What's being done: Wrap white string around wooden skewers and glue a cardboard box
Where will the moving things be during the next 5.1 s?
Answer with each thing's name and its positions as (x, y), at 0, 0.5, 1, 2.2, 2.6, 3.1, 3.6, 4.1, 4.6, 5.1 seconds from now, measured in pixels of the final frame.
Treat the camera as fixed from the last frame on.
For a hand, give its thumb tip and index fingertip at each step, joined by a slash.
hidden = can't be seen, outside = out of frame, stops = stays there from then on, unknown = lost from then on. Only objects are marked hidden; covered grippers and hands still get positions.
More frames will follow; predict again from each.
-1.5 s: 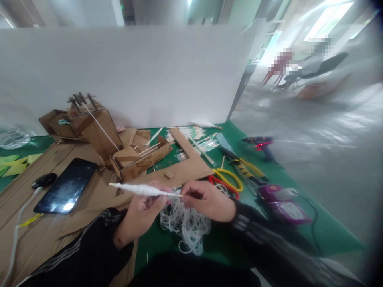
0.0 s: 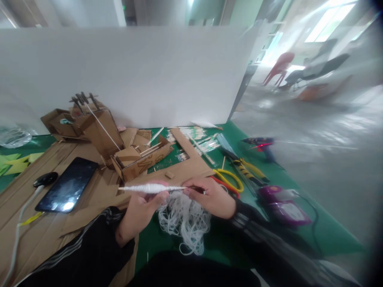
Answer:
wooden skewer wrapped in white string: (156, 188) (157, 186) (159, 187) (165, 184) (155, 185) (156, 181) (159, 179) (155, 188) (163, 174) (169, 166)
tangled bundle of white string: (186, 218) (186, 218) (186, 218) (180, 212) (181, 219) (183, 217) (174, 213) (185, 213) (182, 208) (183, 203)
left hand: (166, 192)/(166, 185) (166, 190)/(167, 183) (167, 191)/(168, 182) (163, 189)/(169, 184) (174, 199)/(174, 195) (172, 194)/(175, 193) (161, 182)/(160, 194) (175, 210)/(177, 196) (171, 214)/(171, 219) (176, 216)/(180, 215)
right hand: (184, 189)/(182, 193) (186, 187)/(184, 192) (188, 186)/(187, 194) (195, 180)/(193, 191) (182, 185)/(186, 200) (183, 184)/(185, 198) (188, 182)/(189, 196) (187, 187)/(187, 200) (189, 181)/(189, 194) (193, 177)/(192, 189)

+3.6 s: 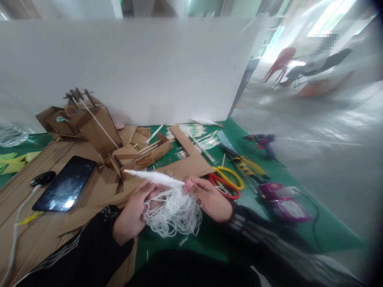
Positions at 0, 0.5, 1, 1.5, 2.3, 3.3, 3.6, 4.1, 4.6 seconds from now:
wooden skewer wrapped in white string: (158, 178) (154, 187) (162, 172) (168, 164) (174, 157) (175, 156) (177, 155) (182, 149) (180, 151)
tangled bundle of white string: (173, 213) (184, 212) (182, 207) (182, 202) (180, 209) (182, 214) (178, 210) stops
left hand: (159, 181)/(159, 193) (174, 209)/(177, 194) (170, 213)/(170, 217) (175, 214)/(179, 213) (176, 229)/(167, 230) (169, 198)/(175, 197) (157, 190)/(165, 192) (158, 186)/(165, 190) (160, 193)/(164, 199)
right hand: (187, 180)/(188, 195) (186, 185)/(187, 199) (189, 179)/(189, 192) (192, 175)/(192, 187) (196, 170)/(195, 181) (191, 177)/(188, 187) (193, 175)/(190, 186) (199, 171)/(194, 182) (197, 172)/(191, 182)

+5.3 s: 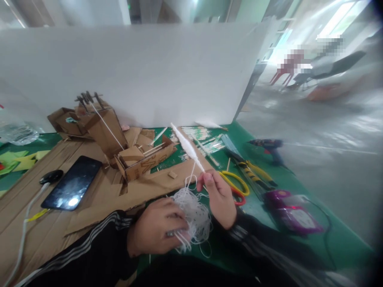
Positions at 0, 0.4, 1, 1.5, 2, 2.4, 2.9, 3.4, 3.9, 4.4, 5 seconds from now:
wooden skewer wrapped in white string: (189, 149) (204, 142) (228, 134) (234, 134) (236, 135) (198, 157) (180, 184) (184, 179) (182, 171) (179, 171) (179, 169)
tangled bundle of white string: (191, 216) (191, 218) (181, 220) stops
left hand: (187, 238)/(189, 233) (185, 248)/(195, 235) (145, 228)/(166, 212) (134, 216)/(139, 211) (114, 221)/(117, 215) (180, 189)/(180, 159) (191, 172)/(191, 179) (181, 176)/(188, 181) (189, 177)/(191, 172) (185, 170)/(188, 175) (187, 174)/(191, 177)
right hand: (207, 173)/(201, 184) (215, 166)/(208, 174) (232, 161)/(227, 169) (241, 162)/(235, 170) (243, 162)/(238, 170) (222, 176)/(218, 189) (210, 197)/(213, 215) (211, 198)/(209, 208) (206, 185)/(200, 202) (203, 187)/(198, 200) (198, 194)/(202, 196)

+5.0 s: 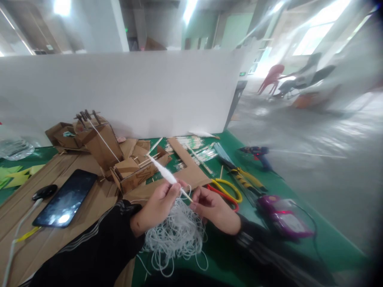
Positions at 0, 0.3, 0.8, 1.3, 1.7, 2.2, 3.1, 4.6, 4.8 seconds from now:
left hand: (179, 183)/(184, 187) (177, 183)/(182, 189) (178, 183)/(183, 189) (180, 185)/(184, 190) (179, 185)/(183, 192) (181, 186)/(185, 194) (181, 187)/(185, 195) (183, 189)/(185, 198) (183, 189)/(185, 198)
right hand: (190, 203)/(195, 204) (191, 199)/(190, 212) (189, 203)/(194, 206) (190, 199)/(193, 202) (192, 198)/(190, 205) (192, 195)/(189, 212) (190, 203)/(195, 203) (190, 204)/(196, 205) (193, 199)/(191, 211)

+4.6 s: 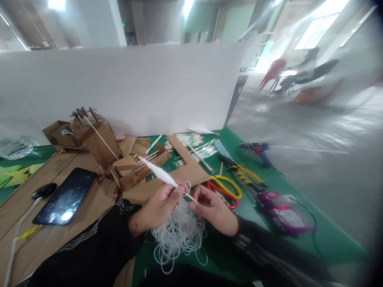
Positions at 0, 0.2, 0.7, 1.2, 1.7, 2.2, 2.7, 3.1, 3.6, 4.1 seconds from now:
left hand: (182, 187)/(185, 195) (182, 186)/(184, 195) (183, 185)/(185, 193) (181, 184)/(185, 189) (181, 183)/(184, 187) (181, 182)/(184, 185) (179, 181)/(182, 183) (179, 180)/(182, 182) (175, 178)/(181, 182) (176, 178)/(182, 182)
right hand: (190, 202)/(196, 202) (192, 196)/(191, 208) (191, 198)/(196, 202) (193, 196)/(192, 201) stops

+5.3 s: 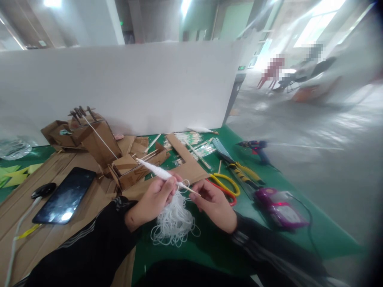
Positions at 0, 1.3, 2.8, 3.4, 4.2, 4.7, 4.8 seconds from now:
wooden skewer wrapped in white string: (167, 176) (167, 173) (167, 175) (162, 178) (158, 181) (164, 221) (163, 221)
tangled bundle of white string: (175, 220) (173, 219) (173, 217) (177, 215) (182, 209) (185, 215) (183, 216)
left hand: (175, 176)/(180, 182) (173, 176)/(179, 181) (177, 180)/(180, 184) (180, 183)/(182, 186) (176, 180)/(183, 178) (181, 202)/(189, 197) (177, 199)/(183, 196)
right hand: (191, 193)/(193, 193) (189, 197)/(193, 204) (191, 192)/(190, 206) (189, 195)/(191, 199) (188, 200)/(191, 180) (176, 191)/(174, 201) (174, 200)/(174, 203)

